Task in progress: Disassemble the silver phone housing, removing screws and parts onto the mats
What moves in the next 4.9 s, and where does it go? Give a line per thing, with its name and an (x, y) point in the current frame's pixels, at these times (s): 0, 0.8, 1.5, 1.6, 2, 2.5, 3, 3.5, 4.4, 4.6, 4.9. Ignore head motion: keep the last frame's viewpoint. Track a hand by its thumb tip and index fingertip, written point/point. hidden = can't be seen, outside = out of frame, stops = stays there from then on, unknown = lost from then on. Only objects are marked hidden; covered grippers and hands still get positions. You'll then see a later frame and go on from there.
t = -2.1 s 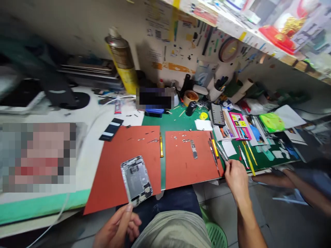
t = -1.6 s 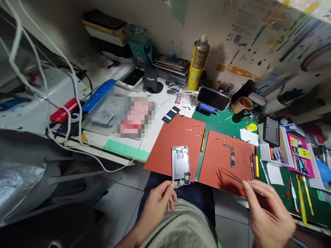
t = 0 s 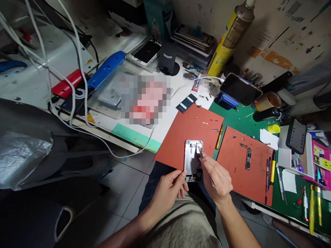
metal tweezers: (203, 159) (199, 159) (216, 144) (216, 142) (216, 142) (218, 143) (261, 164) (258, 160) (241, 177) (245, 178) (241, 177)
tiny silver phone part: hidden hidden (194, 138) (195, 138) (195, 139) (195, 140) (235, 149) (235, 146) stops
right hand: (204, 166)/(202, 161) (201, 174)/(197, 162) (214, 144)/(214, 144) (213, 141)/(214, 141) (211, 140)/(211, 141) (218, 142)/(219, 141) (262, 160)/(261, 161) (258, 157)/(256, 158) (233, 176)/(234, 173) (237, 176)/(237, 173) (233, 176)/(234, 172)

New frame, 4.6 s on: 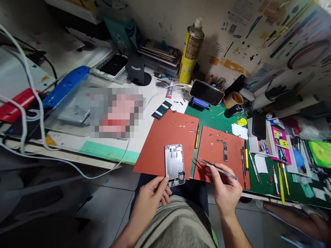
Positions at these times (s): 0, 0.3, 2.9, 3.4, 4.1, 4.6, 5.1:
metal tweezers: (219, 169) (218, 170) (255, 166) stops
silver screwdriver with red cap: (275, 179) (275, 179) (275, 179) (271, 173) (301, 190) (297, 193) (304, 203)
right hand: (212, 169)/(214, 167) (210, 171)/(212, 167) (272, 179)/(268, 176) (279, 180)/(277, 179) (298, 194)/(297, 192) (285, 197)/(278, 189) (305, 205)/(282, 197)

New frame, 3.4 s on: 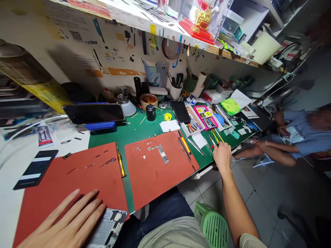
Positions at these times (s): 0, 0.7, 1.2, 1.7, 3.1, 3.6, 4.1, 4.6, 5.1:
silver phone housing: hidden (88, 225) (88, 225) (88, 225) (97, 231) (100, 221) (100, 218) (95, 219) (97, 217)
silver screwdriver with red cap: (212, 143) (219, 148) (212, 156) (217, 161) hidden hidden (152, 196) (100, 238) outside
right hand: (216, 145)/(217, 144) (219, 152)/(219, 151) (210, 163)/(207, 160) (218, 161)/(209, 165) unknown

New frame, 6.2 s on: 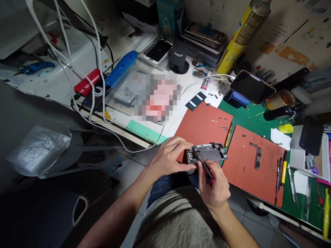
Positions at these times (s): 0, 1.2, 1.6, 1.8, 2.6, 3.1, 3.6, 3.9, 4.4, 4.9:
silver screwdriver with red cap: (206, 168) (199, 161) (198, 161) (198, 160) (199, 159) (200, 160) (200, 160) (200, 162) (201, 163) (215, 169)
left hand: (196, 164)/(194, 149) (191, 160)/(193, 149) (194, 162)/(193, 149) (193, 161)/(194, 149) (192, 160)/(194, 148) (193, 160)/(194, 149) (193, 161)/(194, 149) (192, 161)/(194, 149) (192, 161)/(194, 149) (195, 167)/(195, 149)
right hand: (200, 164)/(206, 161) (196, 166)/(197, 166) (195, 168)/(194, 167) (196, 167)/(193, 168) (198, 166)/(196, 167) (199, 167)/(197, 166) (200, 167)/(198, 166) (199, 167)/(198, 165) (199, 168)/(199, 166) (213, 169)/(218, 169)

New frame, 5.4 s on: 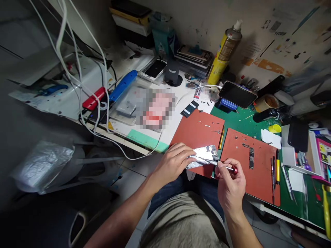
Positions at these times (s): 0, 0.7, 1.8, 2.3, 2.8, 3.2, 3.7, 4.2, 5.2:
silver screwdriver with red cap: (216, 164) (237, 164) (232, 159) (224, 167) (214, 178) (207, 173) (205, 169) (201, 167) (198, 164)
left hand: (194, 159)/(197, 156) (195, 129)/(197, 130) unknown
right hand: (221, 163)/(225, 164) (236, 161)/(241, 165) (232, 155)/(234, 159) unknown

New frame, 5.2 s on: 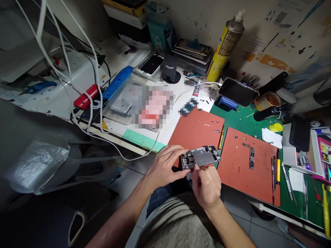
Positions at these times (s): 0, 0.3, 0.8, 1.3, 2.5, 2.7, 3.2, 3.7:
silver screwdriver with red cap: (197, 166) (197, 166) (199, 167) (199, 167) (200, 167) (199, 167) (208, 172) (219, 168)
left hand: (188, 167)/(189, 151) (188, 167)/(189, 152) (188, 166)/(189, 152) (189, 167)/(189, 152) (189, 168)/(189, 153) (189, 167)/(189, 153) (190, 169)/(190, 153) (195, 158)/(200, 157)
right hand: (195, 169)/(194, 172) (195, 170)/(194, 172) (196, 171)/(195, 174) (196, 170)/(196, 174) (197, 171)/(198, 173) (197, 171)/(198, 173) (206, 173)/(210, 175) (222, 167)/(226, 169)

